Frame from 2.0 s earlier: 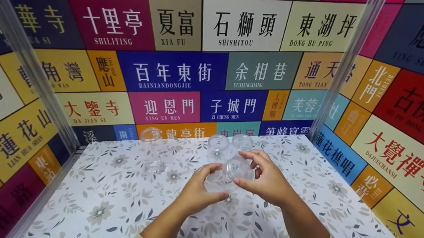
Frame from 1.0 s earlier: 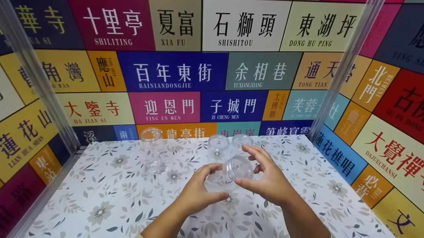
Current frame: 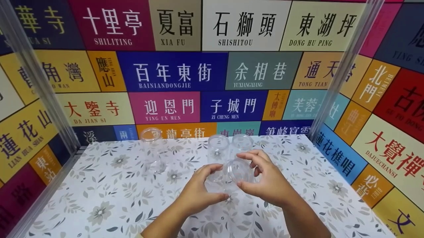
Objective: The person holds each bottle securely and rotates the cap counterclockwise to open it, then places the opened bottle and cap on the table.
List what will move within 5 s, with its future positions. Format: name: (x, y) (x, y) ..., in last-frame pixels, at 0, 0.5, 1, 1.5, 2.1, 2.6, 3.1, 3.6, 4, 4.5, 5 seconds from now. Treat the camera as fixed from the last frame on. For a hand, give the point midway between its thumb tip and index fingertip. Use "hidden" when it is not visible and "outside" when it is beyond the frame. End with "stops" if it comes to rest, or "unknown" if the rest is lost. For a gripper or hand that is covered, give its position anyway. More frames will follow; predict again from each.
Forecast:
clear plastic bottle: (222, 180) (222, 180) (221, 179) (219, 173) (212, 163) (197, 156) (188, 153) (184, 153) (180, 152) stops
clear round cap: (241, 171) (241, 173) (239, 170) (239, 162) (246, 154) (257, 147) (266, 144) (280, 149) (292, 156) (296, 160) (295, 167)
left hand: (230, 177) (230, 177) (229, 176) (226, 171) (217, 163) (202, 154) (192, 150) (188, 147) (184, 146) stops
right hand: (241, 166) (239, 169) (242, 165) (246, 158) (253, 152) (263, 144) (272, 136) (284, 143) (294, 149) (299, 154) (299, 161)

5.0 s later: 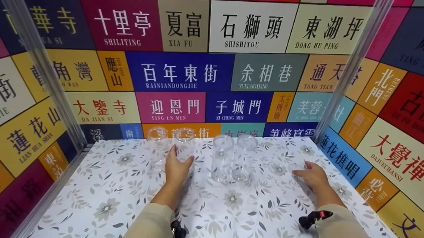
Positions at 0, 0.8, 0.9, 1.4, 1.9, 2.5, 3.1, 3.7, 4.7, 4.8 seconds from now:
left hand: (188, 147) (186, 148) (186, 148) (187, 154) (198, 152) (214, 151) (221, 152) (225, 155) (226, 162) (225, 163)
right hand: (303, 163) (303, 162) (302, 160) (294, 156) (284, 151) (269, 147) (258, 146) (247, 143) (242, 142) (240, 143)

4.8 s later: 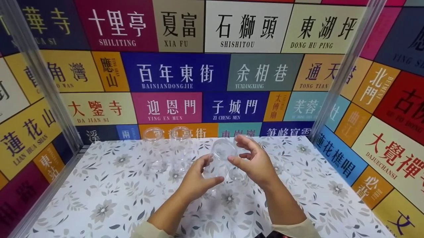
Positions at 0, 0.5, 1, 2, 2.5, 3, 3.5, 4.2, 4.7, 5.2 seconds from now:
clear round cap: (225, 149) (225, 151) (226, 155) (227, 159) stops
right hand: (236, 143) (233, 146) (230, 150) (233, 155) (230, 151) (230, 154) (233, 155) (229, 153) (231, 155) (231, 151)

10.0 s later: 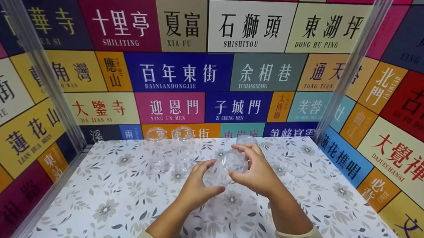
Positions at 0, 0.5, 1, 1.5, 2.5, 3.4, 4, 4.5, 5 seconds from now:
clear plastic bottle: (219, 173) (217, 171) (215, 168) (212, 160) (213, 156) (212, 154) stops
clear round cap: (235, 162) (233, 159) (229, 153) (247, 148) (291, 154) (318, 166) (319, 172) stops
left hand: (225, 170) (223, 169) (221, 165) (218, 159) (217, 152) (215, 150) (213, 149) (211, 148) (210, 152)
right hand: (234, 157) (235, 154) (237, 149) (250, 145) (290, 147) (321, 161) (324, 169) (322, 170) (322, 163)

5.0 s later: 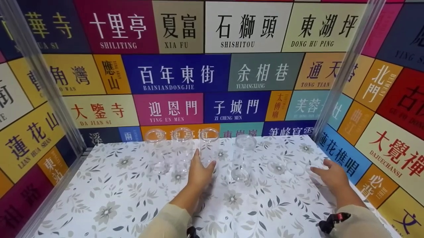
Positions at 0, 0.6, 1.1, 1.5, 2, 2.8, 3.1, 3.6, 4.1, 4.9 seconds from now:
clear plastic bottle: (242, 160) (242, 160) (242, 160) (242, 160) (241, 160) (241, 160) (238, 161) (231, 164) (224, 168) (221, 169)
clear round cap: (246, 141) (246, 141) (246, 141) (246, 141) (246, 141) (246, 142) (247, 142) (242, 147) (235, 149) (234, 150)
left hand: (210, 152) (213, 156) (231, 155) (241, 158) (243, 157) (245, 157) (242, 157) (236, 161) (230, 167) (226, 167)
right hand: (321, 160) (306, 150) (287, 143) (276, 141) (263, 142) (255, 139) (255, 139) (250, 143) (243, 146) (241, 147)

